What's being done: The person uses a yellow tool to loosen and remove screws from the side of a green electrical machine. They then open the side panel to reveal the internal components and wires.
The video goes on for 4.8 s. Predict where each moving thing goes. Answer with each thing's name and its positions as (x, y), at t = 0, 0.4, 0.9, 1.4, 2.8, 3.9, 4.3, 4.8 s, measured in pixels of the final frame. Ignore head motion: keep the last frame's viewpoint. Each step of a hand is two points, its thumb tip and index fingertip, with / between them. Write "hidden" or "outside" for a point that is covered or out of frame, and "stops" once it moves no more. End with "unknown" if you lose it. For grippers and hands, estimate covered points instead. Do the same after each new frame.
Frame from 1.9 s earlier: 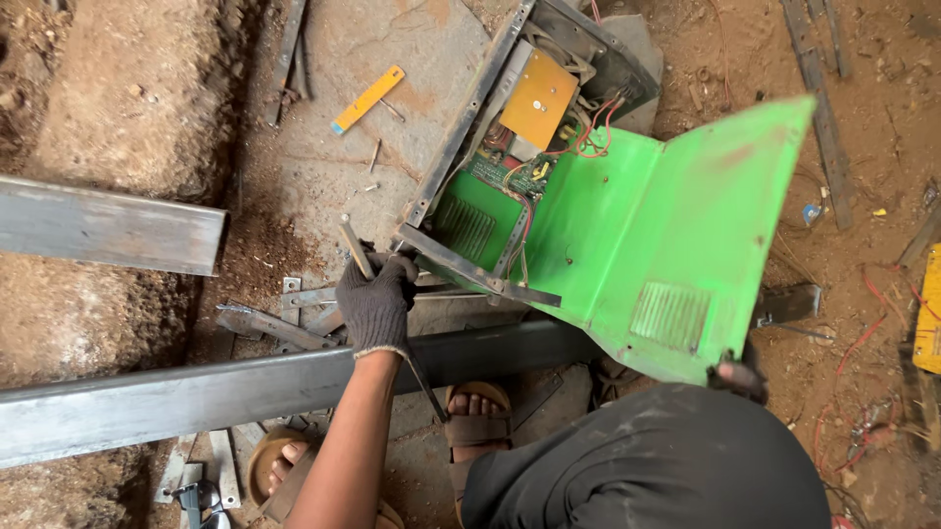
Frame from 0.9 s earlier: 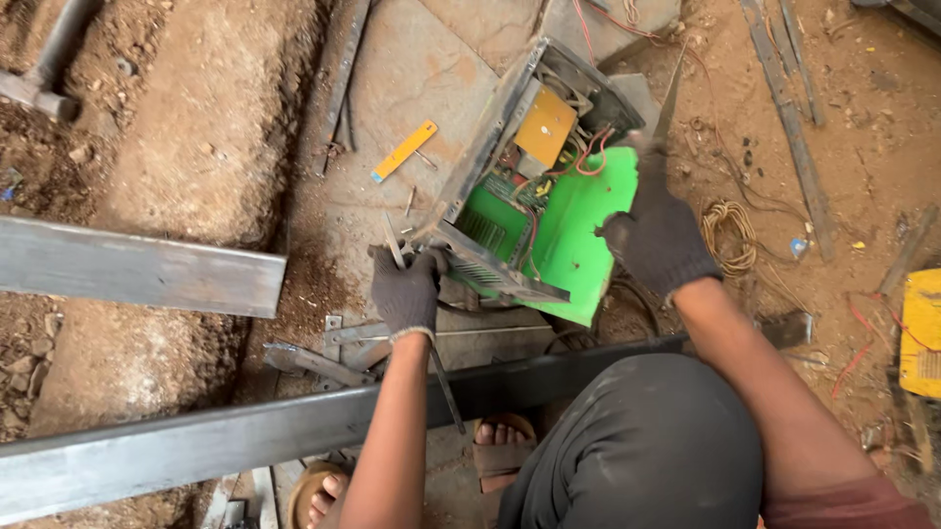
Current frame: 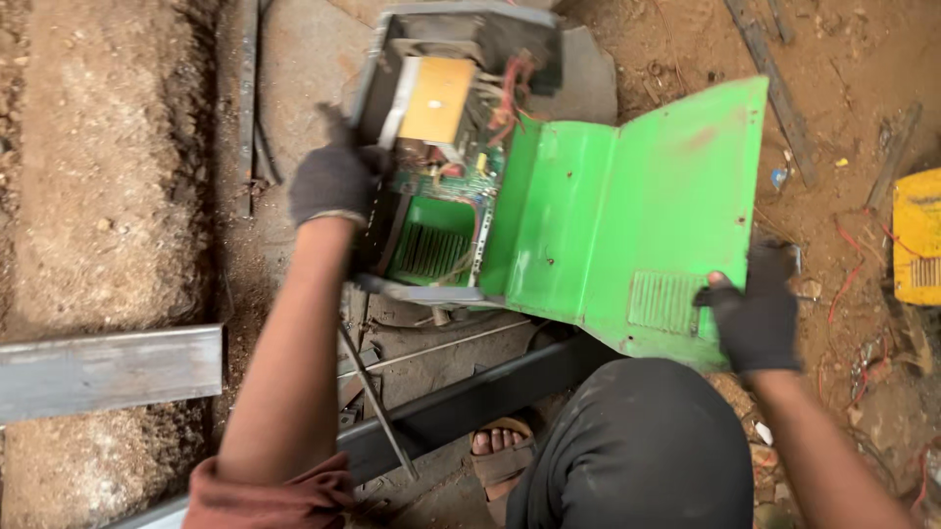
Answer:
open electrical machine chassis: (448, 159) (428, 168) (415, 173) (437, 152) (445, 150) (442, 154) (440, 163) (443, 164)
green sheet metal cover: (640, 228) (644, 236) (621, 242) (650, 222) (625, 204) stops
long thin metal rod: (373, 397) (373, 397) (373, 397) (373, 397) (365, 387) (346, 368) stops
flat white connector strap: (397, 106) (397, 106) (397, 106) (397, 106) (406, 81) (434, 146) (427, 167) (419, 178)
left hand: (379, 155)/(327, 111) (350, 170)/(313, 127) (333, 162)/(312, 128) (359, 148)/(313, 111) (358, 292)/(349, 302) (344, 285)/(346, 294) (346, 283)/(341, 292) (353, 284)/(359, 290)
right hand: (707, 273)/(741, 219) (735, 285)/(773, 266) (706, 294)/(708, 290) (724, 261)/(760, 220) (419, 171)/(424, 163) (437, 161)/(441, 160) (435, 184)/(437, 198) (431, 229)/(432, 214)

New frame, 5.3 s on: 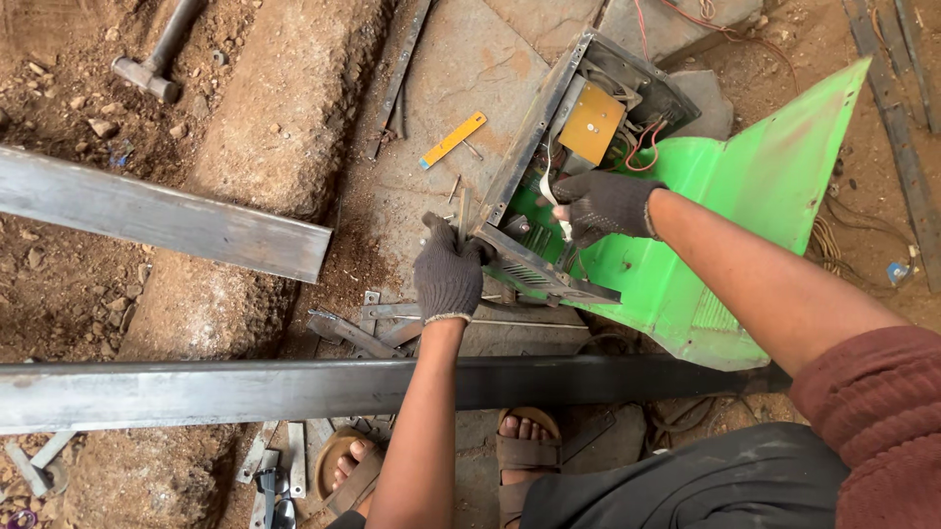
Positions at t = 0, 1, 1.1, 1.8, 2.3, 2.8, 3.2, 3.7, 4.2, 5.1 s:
long thin metal rod: (454, 294) (457, 336) (458, 335) (470, 312) (473, 312) (475, 337) (472, 331) (471, 305) stops
left hand: (473, 239)/(446, 226) (484, 241)/(472, 244) (484, 242)/(472, 242) (483, 243)/(470, 237) (484, 242)/(471, 239) (485, 242)/(484, 251) (491, 241)/(463, 240) (496, 250)/(480, 250) (487, 252)/(489, 252) (484, 242)/(475, 245)
right hand: (556, 218)/(546, 213) (534, 231)/(526, 211) (532, 231)/(527, 213) (548, 217)/(546, 211) (543, 202)/(538, 209) (544, 222)/(540, 223) (541, 225)/(533, 194) (537, 232)/(533, 201) (538, 236)/(533, 207) (536, 233)/(520, 221)

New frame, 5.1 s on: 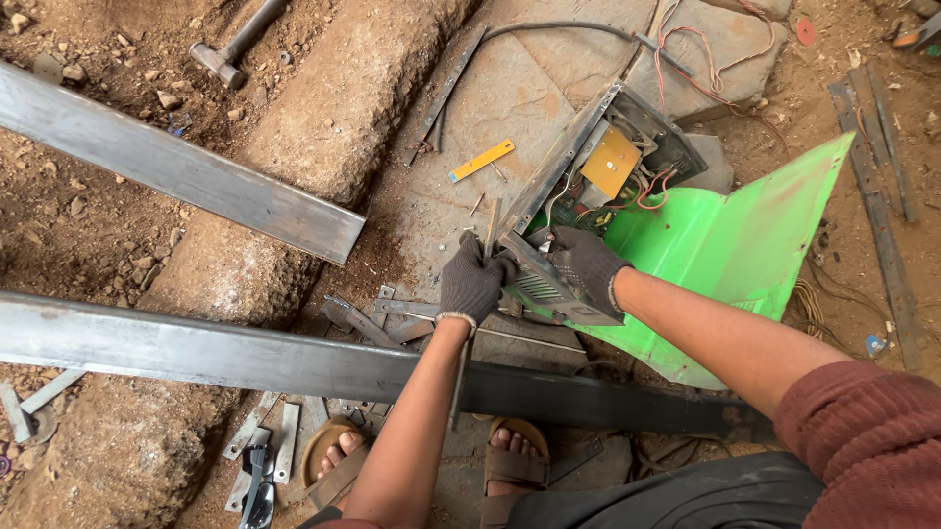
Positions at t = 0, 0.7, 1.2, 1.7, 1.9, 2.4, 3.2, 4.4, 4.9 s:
flat white connector strap: (550, 210) (556, 213) (569, 209) (559, 215) (560, 213) (562, 212) stops
right hand: (547, 259)/(533, 247) (552, 263)/(541, 249) (570, 248)/(563, 232) (555, 260)/(565, 225) (553, 258)/(566, 229) (559, 266)/(547, 245) (574, 233)/(572, 241) (572, 245)/(558, 241) (574, 240)/(561, 244)

